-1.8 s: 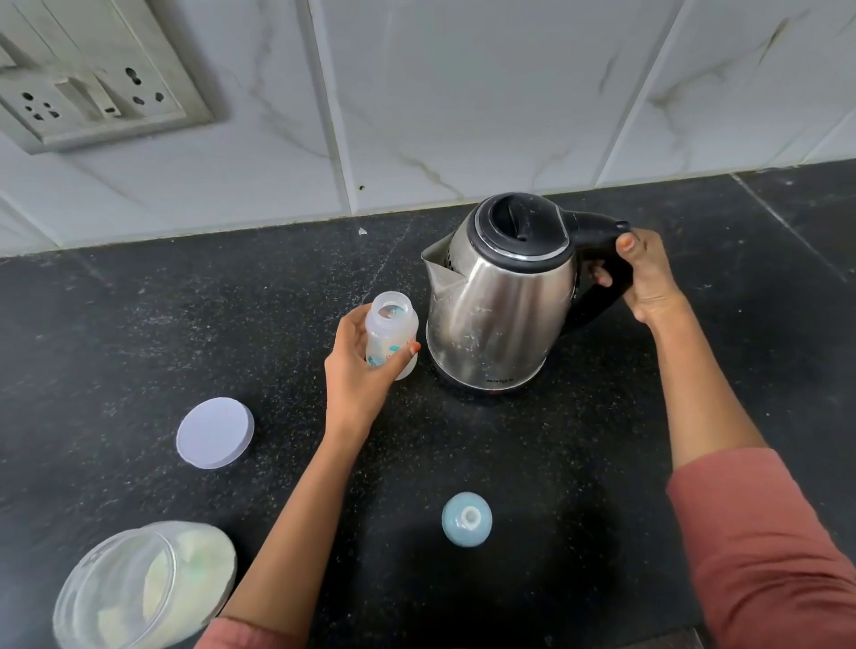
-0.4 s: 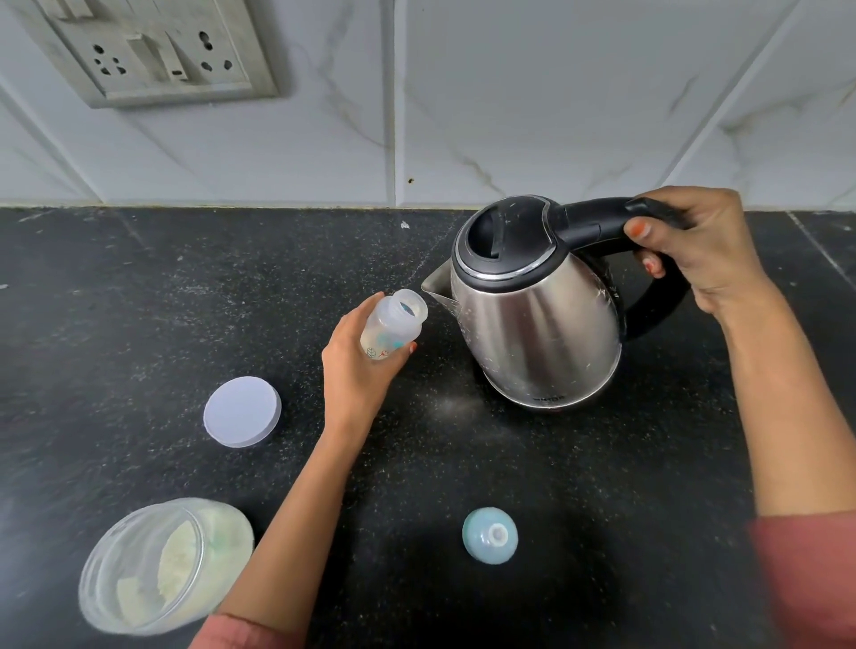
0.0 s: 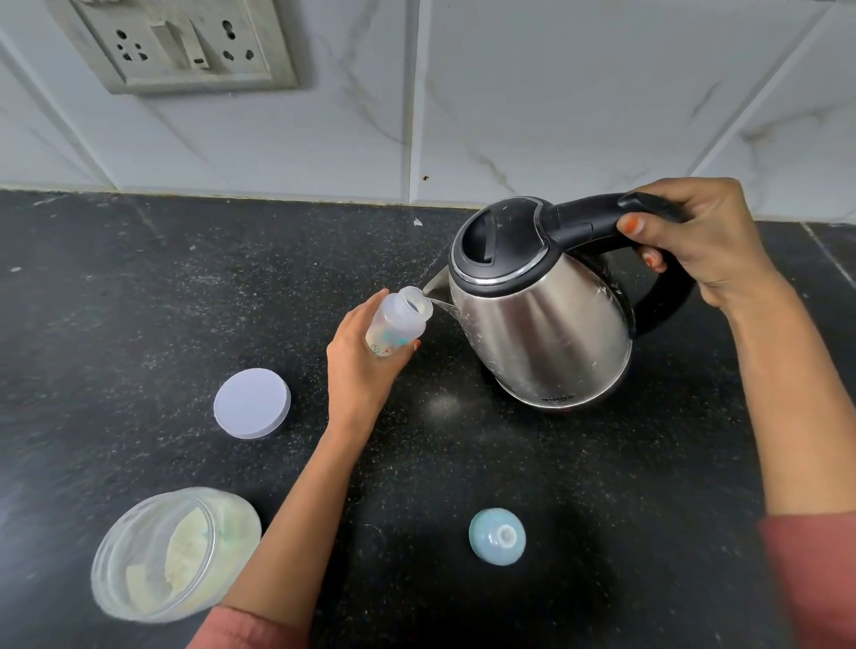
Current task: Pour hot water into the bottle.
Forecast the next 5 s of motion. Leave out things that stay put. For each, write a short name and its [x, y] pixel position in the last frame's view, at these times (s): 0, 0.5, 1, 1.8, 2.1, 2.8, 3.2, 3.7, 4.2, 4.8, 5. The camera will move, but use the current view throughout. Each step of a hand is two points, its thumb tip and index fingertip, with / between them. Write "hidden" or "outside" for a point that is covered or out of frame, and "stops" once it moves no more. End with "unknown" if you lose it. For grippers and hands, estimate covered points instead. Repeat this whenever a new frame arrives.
steel electric kettle with black handle: [539, 308] [531, 306] [525, 304] [521, 304] stops
translucent baby bottle: [396, 324] [388, 327] [384, 326] [376, 330] [371, 330] [367, 330] [376, 332] stops
left hand: [414, 340]/[381, 289] [405, 343]/[373, 293] [403, 341]/[369, 291] [394, 345]/[361, 297] [389, 345]/[355, 297] [387, 343]/[352, 297] [395, 347]/[361, 301] [400, 348]/[367, 303] stops
right hand: [604, 216]/[614, 200] [602, 207]/[596, 194] [580, 206]/[575, 194] [574, 204]/[568, 198] [572, 204]/[566, 197] [571, 206]/[568, 201] [566, 207]/[565, 197] [565, 207]/[559, 200] [565, 207]/[561, 200] [552, 214]/[556, 204] [561, 209]/[561, 202]

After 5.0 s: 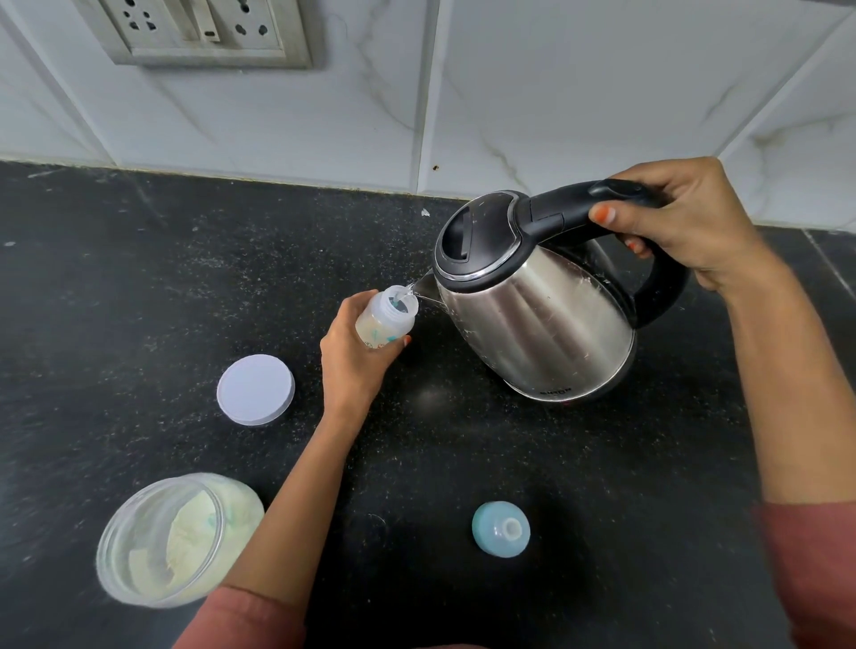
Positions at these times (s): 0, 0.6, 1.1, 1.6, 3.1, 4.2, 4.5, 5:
steel electric kettle with black handle: [535, 301] [535, 301] [534, 301] [534, 302] [535, 303] [571, 307] [599, 309] [625, 322]
translucent baby bottle: [384, 320] [386, 322] [384, 324] [384, 323] [387, 322] [421, 322] [438, 335] [461, 362]
left hand: [410, 337]/[379, 293] [411, 339]/[378, 297] [409, 340]/[375, 298] [411, 339]/[374, 298] [414, 338]/[378, 297] [448, 337]/[412, 294] [464, 348]/[430, 302] [484, 377]/[455, 328]
right hand: [587, 203]/[589, 196] [593, 204]/[585, 198] [588, 206]/[585, 198] [584, 204]/[586, 195] [577, 214]/[583, 197] [696, 218]/[665, 204] [754, 237]/[714, 227] [787, 289]/[737, 266]

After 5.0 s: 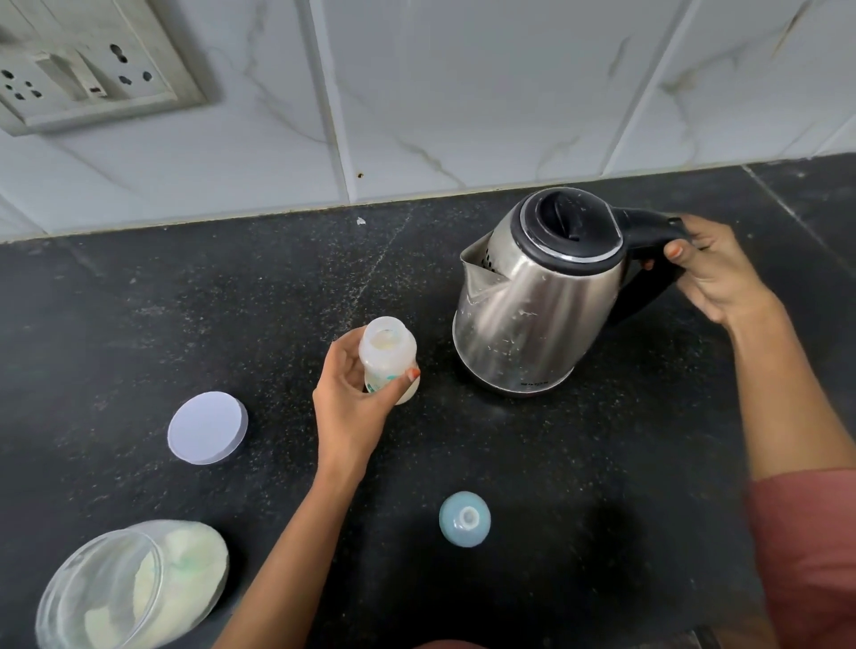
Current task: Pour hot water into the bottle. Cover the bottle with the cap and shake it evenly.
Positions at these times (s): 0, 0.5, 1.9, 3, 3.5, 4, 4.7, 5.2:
translucent baby bottle: [389, 363] [386, 405] [365, 554] [377, 552] [372, 552] [372, 553] stops
blue bottle cap with clear cover: [464, 519] [464, 519] [400, 523] [367, 531] [370, 523] [370, 523] [374, 518] [376, 515]
left hand: [417, 373]/[375, 330] [415, 416]/[375, 370] [403, 572]/[363, 505] [398, 560]/[364, 502] [401, 557]/[362, 511] [394, 566]/[372, 507] [393, 557]/[367, 516] [391, 558]/[366, 511]
right hand: [674, 231]/[636, 217] [658, 248]/[674, 211] [382, 569]/[389, 475] [350, 590]/[361, 472] [334, 574]/[370, 486] [348, 571]/[367, 496] [330, 565]/[366, 476] [336, 556]/[369, 480]

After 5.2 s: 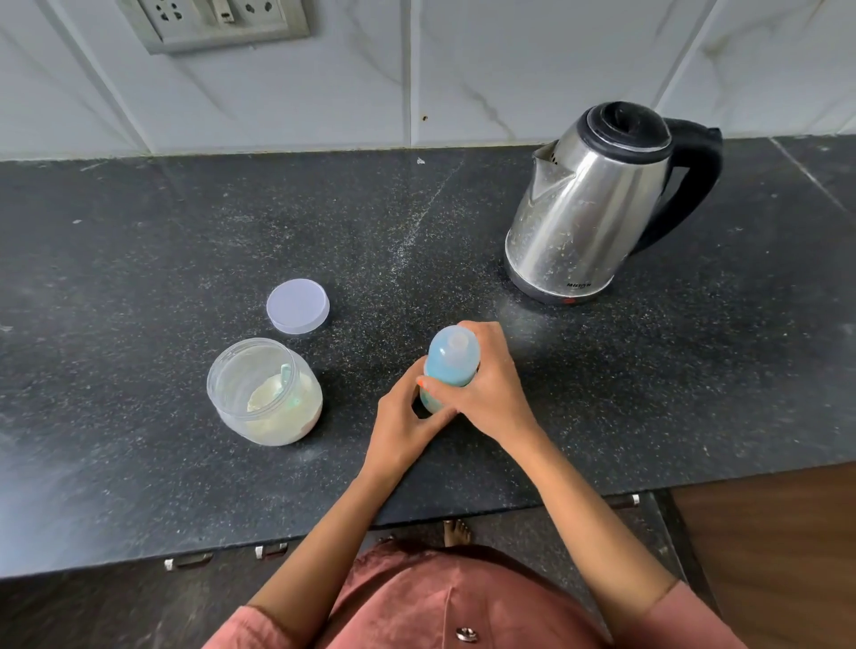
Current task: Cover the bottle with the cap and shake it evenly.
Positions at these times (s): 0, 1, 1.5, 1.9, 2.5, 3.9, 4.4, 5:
translucent baby bottle: [439, 393] [445, 389] [445, 392] [444, 390] [447, 391] [508, 387] [515, 386] [531, 351]
blue bottle cap with clear cover: [452, 356] [452, 357] [452, 357] [450, 357] [452, 358] [551, 329] [560, 318] [592, 301]
left hand: [457, 402]/[443, 354] [464, 402]/[447, 359] [461, 401]/[449, 361] [465, 402]/[448, 358] [461, 400]/[450, 359] [437, 361]/[418, 330] [431, 358]/[415, 325] [427, 358]/[412, 327]
right hand: [419, 385]/[446, 333] [444, 396]/[435, 329] [429, 383]/[444, 340] [446, 399]/[440, 331] [436, 392]/[445, 337] [523, 352]/[511, 346] [521, 359]/[520, 346] [544, 327]/[542, 316]

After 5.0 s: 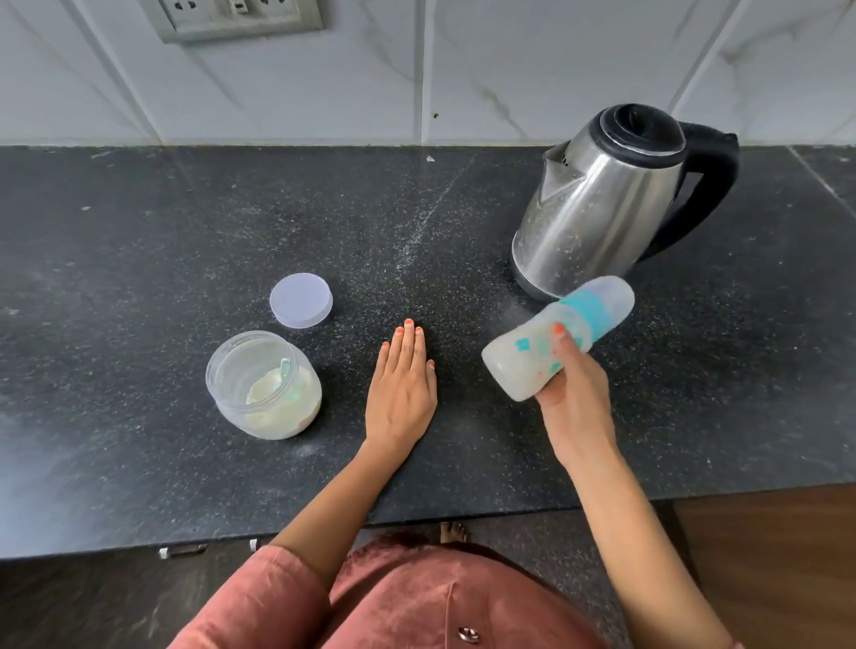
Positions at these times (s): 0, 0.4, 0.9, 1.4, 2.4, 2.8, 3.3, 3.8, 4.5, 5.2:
translucent baby bottle: [534, 355] [508, 365] [475, 418] [502, 369] [472, 420] [479, 418] [514, 361] [491, 384] [527, 352] [500, 386]
blue bottle cap with clear cover: [598, 306] [568, 315] [503, 341] [556, 307] [492, 339] [501, 338] [572, 303] [543, 312] [593, 301] [539, 310]
right hand: [548, 331]/[546, 320] [521, 339]/[518, 329] [463, 404]/[472, 375] [517, 342]/[513, 327] [464, 402]/[463, 377] [462, 404]/[472, 375] [525, 333]/[523, 322] [494, 357]/[495, 342] [538, 329]/[535, 316] [502, 363]/[501, 343]

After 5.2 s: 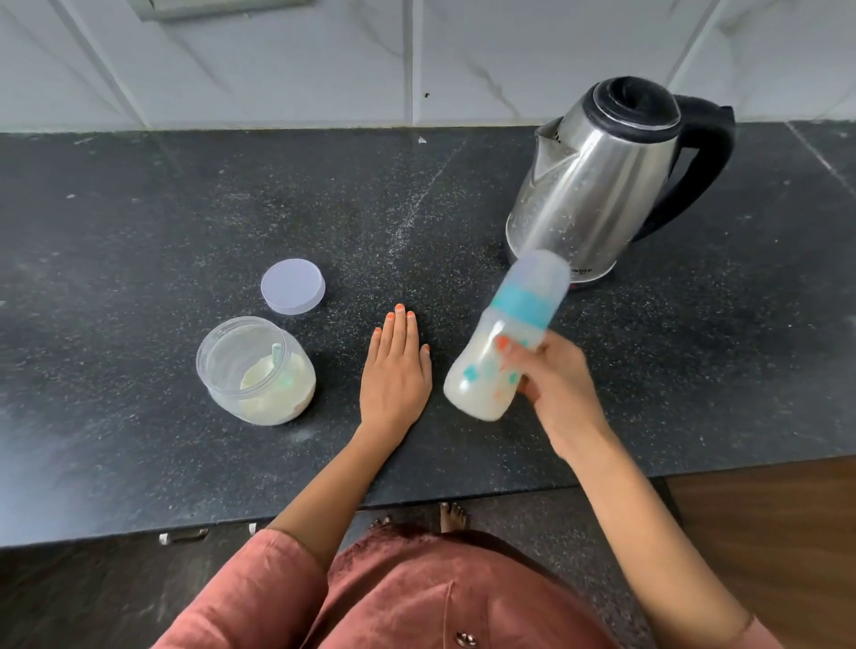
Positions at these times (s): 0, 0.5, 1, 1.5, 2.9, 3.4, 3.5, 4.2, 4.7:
translucent baby bottle: [492, 367] [512, 333] [470, 386] [462, 415] [513, 340] [471, 397] [470, 409] [472, 397] [472, 403]
blue bottle cap with clear cover: [531, 289] [574, 273] [505, 302] [481, 332] [574, 279] [499, 312] [491, 326] [503, 312] [500, 320]
right hand: [494, 343]/[493, 324] [523, 314]/[516, 300] [457, 370]/[468, 343] [447, 409]/[453, 375] [526, 318]/[518, 301] [463, 378]/[466, 350] [462, 396]/[462, 364] [466, 372]/[468, 352] [465, 384]/[467, 360]

